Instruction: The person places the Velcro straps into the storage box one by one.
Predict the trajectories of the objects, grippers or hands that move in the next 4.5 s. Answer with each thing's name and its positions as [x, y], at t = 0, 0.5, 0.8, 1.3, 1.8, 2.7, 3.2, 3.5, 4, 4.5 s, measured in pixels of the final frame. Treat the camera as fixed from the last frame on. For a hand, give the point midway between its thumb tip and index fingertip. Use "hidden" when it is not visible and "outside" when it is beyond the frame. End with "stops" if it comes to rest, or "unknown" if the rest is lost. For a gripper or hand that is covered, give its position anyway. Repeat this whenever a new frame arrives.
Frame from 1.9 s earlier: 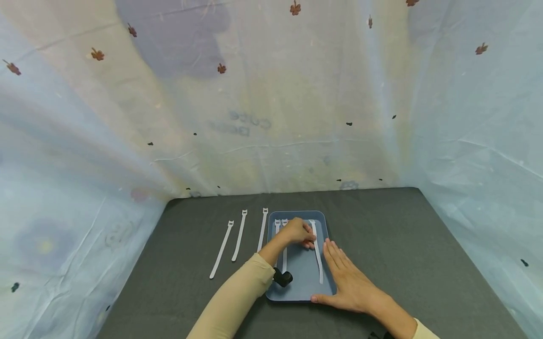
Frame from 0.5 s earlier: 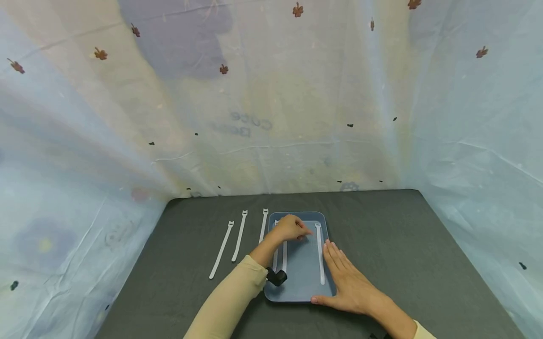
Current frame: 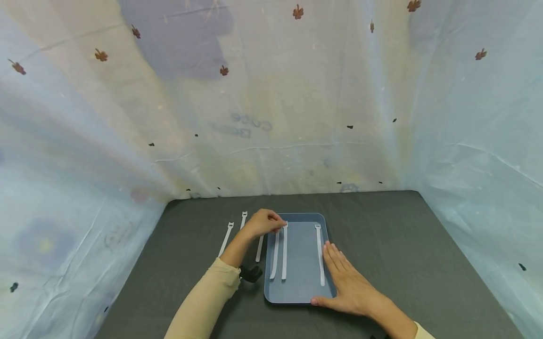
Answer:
left hand: [280, 225] [259, 224] [245, 225] [229, 227] [223, 232] stops

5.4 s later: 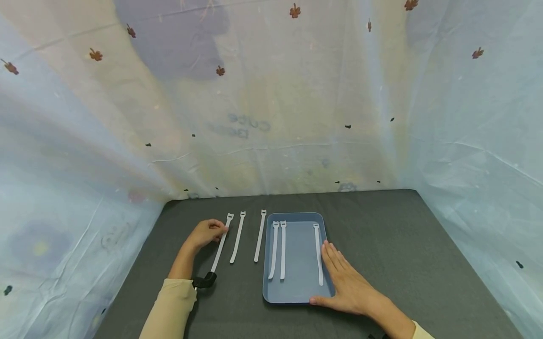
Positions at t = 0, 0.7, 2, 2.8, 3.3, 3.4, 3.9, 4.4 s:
white Velcro strap: [221, 244] [226, 241] [262, 238] [288, 247] [300, 250] [301, 250] [305, 251] [307, 252]
left hand: [222, 230] [226, 225] [259, 220] [285, 227] [295, 230] [297, 230] [300, 234] [302, 236]

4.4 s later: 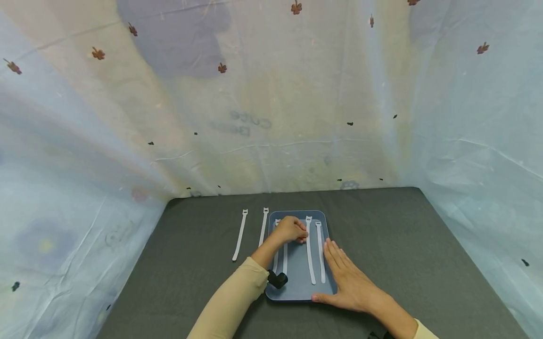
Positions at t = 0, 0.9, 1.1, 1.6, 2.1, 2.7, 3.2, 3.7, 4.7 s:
left hand: [304, 234] [303, 235] [303, 236] [303, 236] [303, 236] [287, 225] [267, 218] [250, 218] [239, 223]

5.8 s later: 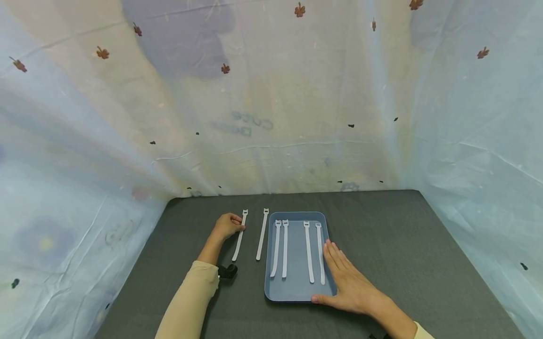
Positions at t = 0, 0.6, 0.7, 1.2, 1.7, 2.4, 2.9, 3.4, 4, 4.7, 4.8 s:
white Velcro strap: [240, 236] [240, 235] [240, 235] [240, 234] [240, 235] [239, 235] [241, 233] [249, 228] [272, 231] [297, 246] [299, 247]
left hand: [238, 226] [239, 226] [239, 227] [239, 227] [239, 227] [235, 226] [237, 221] [244, 215] [268, 217] [293, 231] [296, 231]

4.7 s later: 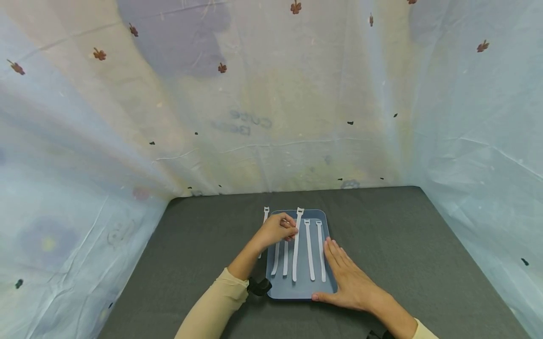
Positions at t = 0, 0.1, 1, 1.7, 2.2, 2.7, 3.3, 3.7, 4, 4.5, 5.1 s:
white Velcro strap: [266, 218] [266, 218] [266, 218] [266, 218] [266, 218] [266, 218] [266, 218] [266, 218] [266, 218] [266, 218] [260, 232]
left hand: [293, 229] [296, 230] [296, 234] [296, 237] [295, 237] [295, 237] [285, 225] [270, 218] [264, 217] [261, 221] [260, 223]

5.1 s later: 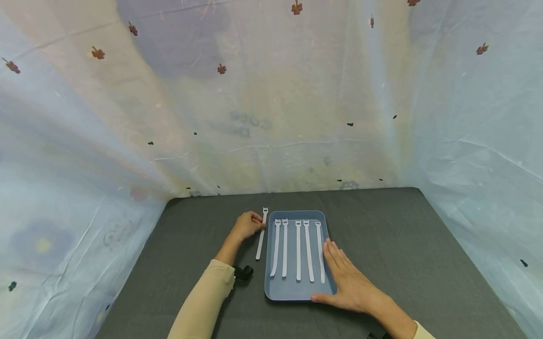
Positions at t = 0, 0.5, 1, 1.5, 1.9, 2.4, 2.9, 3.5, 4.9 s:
white Velcro strap: [262, 234] [261, 234] [260, 234] [259, 232] [258, 232] [257, 231] [257, 229] [260, 228] [291, 249]
left hand: [259, 224] [260, 225] [259, 225] [259, 226] [259, 225] [256, 223] [254, 218] [256, 215] [286, 234]

